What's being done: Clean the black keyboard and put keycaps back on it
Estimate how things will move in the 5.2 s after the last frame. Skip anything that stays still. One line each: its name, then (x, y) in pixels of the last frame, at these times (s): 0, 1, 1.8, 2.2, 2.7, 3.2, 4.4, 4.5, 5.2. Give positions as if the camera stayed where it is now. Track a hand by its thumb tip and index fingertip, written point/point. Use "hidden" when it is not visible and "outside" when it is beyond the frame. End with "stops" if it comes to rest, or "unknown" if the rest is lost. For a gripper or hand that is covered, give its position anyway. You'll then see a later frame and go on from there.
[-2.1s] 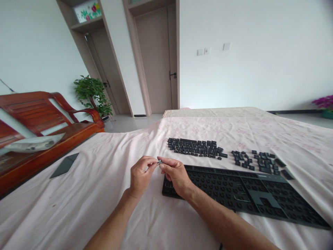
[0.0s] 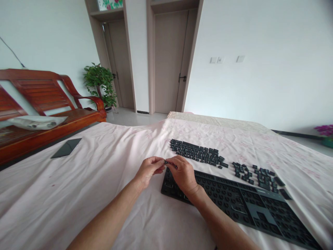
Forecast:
left hand: (166, 161)/(164, 161) (166, 162)/(165, 162) (166, 161)/(166, 159) (167, 162)/(167, 159) (167, 162)/(168, 162) (167, 162)/(168, 163) (166, 174)/(166, 167) stops
right hand: (168, 163)/(165, 161) (170, 163)/(165, 158) (171, 163)/(166, 158) (170, 162)/(165, 159) (170, 163)/(165, 161) (170, 163)/(167, 163) (171, 164)/(170, 165) (171, 164)/(170, 165) (172, 169)/(170, 170)

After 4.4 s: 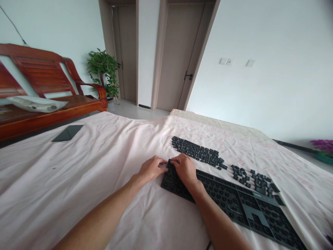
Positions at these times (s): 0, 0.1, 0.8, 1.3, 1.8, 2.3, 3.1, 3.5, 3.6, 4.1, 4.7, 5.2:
left hand: (167, 170)/(168, 163) (167, 169)/(167, 163) (167, 169)/(167, 163) (167, 169)/(167, 163) (166, 161)/(165, 166) (165, 161)/(165, 165) (165, 163)/(165, 165) (164, 163)/(166, 165) (164, 163)/(166, 165) (163, 163)/(166, 162) (168, 162)/(170, 159) (169, 163)/(170, 159)
right hand: (173, 160)/(172, 161) (173, 160)/(171, 160) (174, 165)/(172, 166) (173, 168)/(171, 167) (183, 150)/(180, 152) (181, 148)/(178, 149) (181, 160)/(179, 160) (181, 160)/(178, 160) (181, 160)/(178, 159) (181, 159)/(178, 159) (182, 163)/(178, 164) (181, 163)/(178, 165)

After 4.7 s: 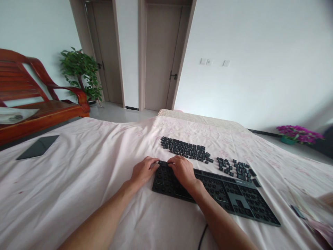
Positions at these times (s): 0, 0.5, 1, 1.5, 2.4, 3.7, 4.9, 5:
right hand: (171, 163)/(168, 164) (170, 163)/(168, 165) (172, 168)/(169, 170) (174, 167)/(168, 168) (172, 150)/(171, 152) (175, 159)/(175, 160) (174, 165)/(173, 166) (175, 165)/(174, 167)

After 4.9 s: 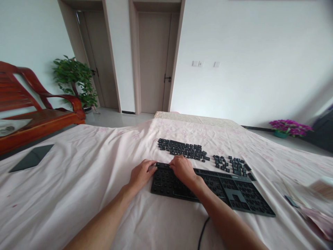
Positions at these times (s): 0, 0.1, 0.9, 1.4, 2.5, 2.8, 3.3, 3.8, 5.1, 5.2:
right hand: (171, 165)/(170, 166) (172, 165)/(171, 167) (173, 172)/(169, 169) (176, 170)/(170, 169) (171, 164)/(170, 168) (172, 165)/(171, 169) (172, 170)/(169, 169) (177, 158)/(173, 157) (170, 159)/(170, 159) (170, 159)/(169, 159)

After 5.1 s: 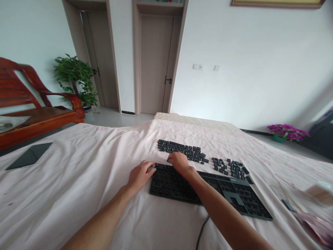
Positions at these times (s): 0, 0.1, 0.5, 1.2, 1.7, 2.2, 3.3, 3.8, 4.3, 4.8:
black keycap: (169, 160) (169, 161) (168, 160) (173, 167) stops
right hand: (170, 160)/(169, 160) (169, 160)/(169, 160) (169, 160)/(168, 160) (175, 167)/(173, 168) (175, 167)/(174, 172) (178, 177)/(173, 172) (175, 167)/(173, 169) (175, 168)/(174, 171) (176, 166)/(174, 168) (176, 166)/(174, 168)

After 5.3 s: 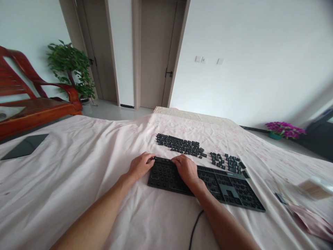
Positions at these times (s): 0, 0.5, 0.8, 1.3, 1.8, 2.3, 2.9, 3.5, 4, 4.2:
right hand: (174, 159)/(172, 161) (174, 159)/(173, 161) (174, 160)/(172, 162) (173, 161)/(172, 163) (172, 161)/(172, 163) (174, 165)/(171, 166) (180, 162)/(174, 160) (182, 160)/(182, 163) (177, 156)/(178, 159) (181, 154)/(180, 156)

